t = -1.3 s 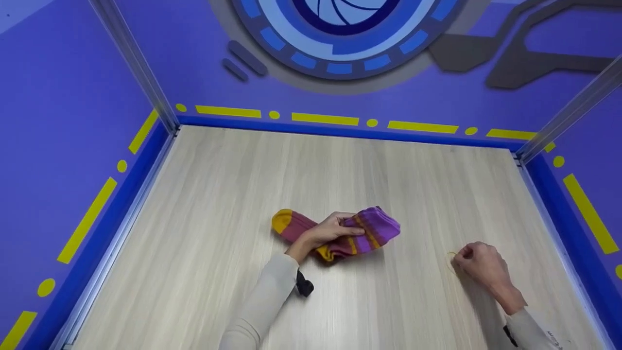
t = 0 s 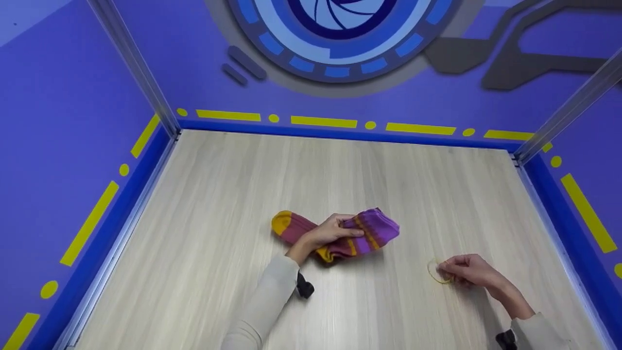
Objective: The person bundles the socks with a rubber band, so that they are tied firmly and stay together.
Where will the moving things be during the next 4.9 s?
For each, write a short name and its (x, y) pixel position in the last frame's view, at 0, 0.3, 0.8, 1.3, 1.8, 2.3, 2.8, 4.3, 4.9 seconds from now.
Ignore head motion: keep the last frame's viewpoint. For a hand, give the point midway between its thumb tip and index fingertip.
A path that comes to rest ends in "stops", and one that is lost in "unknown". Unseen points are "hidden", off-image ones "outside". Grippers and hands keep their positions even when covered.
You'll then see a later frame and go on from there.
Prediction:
yellow rubber band: (438, 271) (433, 252) (437, 242) (416, 230) (385, 232) (382, 238) (384, 241) (367, 234) (371, 241)
left hand: (369, 232) (368, 234) (373, 236) (380, 238) (382, 239) (379, 238) (384, 242) (366, 231) (369, 240)
right hand: (443, 272) (437, 258) (434, 236) (413, 235) (387, 235) (381, 244) (383, 251) (386, 245) (382, 230)

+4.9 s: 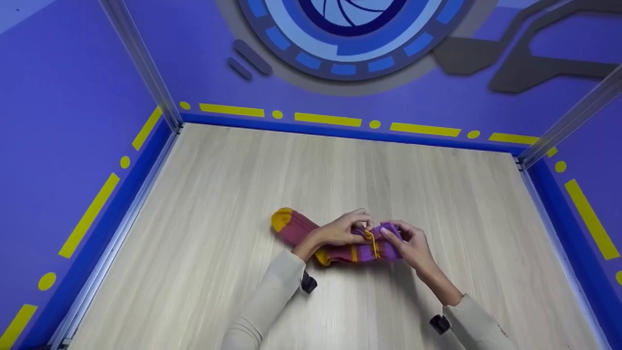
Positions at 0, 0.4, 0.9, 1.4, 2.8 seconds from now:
maroon and purple striped socks: (340, 250) (341, 249) (346, 243) (347, 242) (349, 223)
yellow rubber band: (373, 241) (374, 241) (384, 244) (385, 245) (383, 224)
left hand: (372, 240) (368, 236) (316, 233) (301, 230) (311, 207)
right hand: (384, 231) (393, 232) (409, 232) (403, 247) (396, 230)

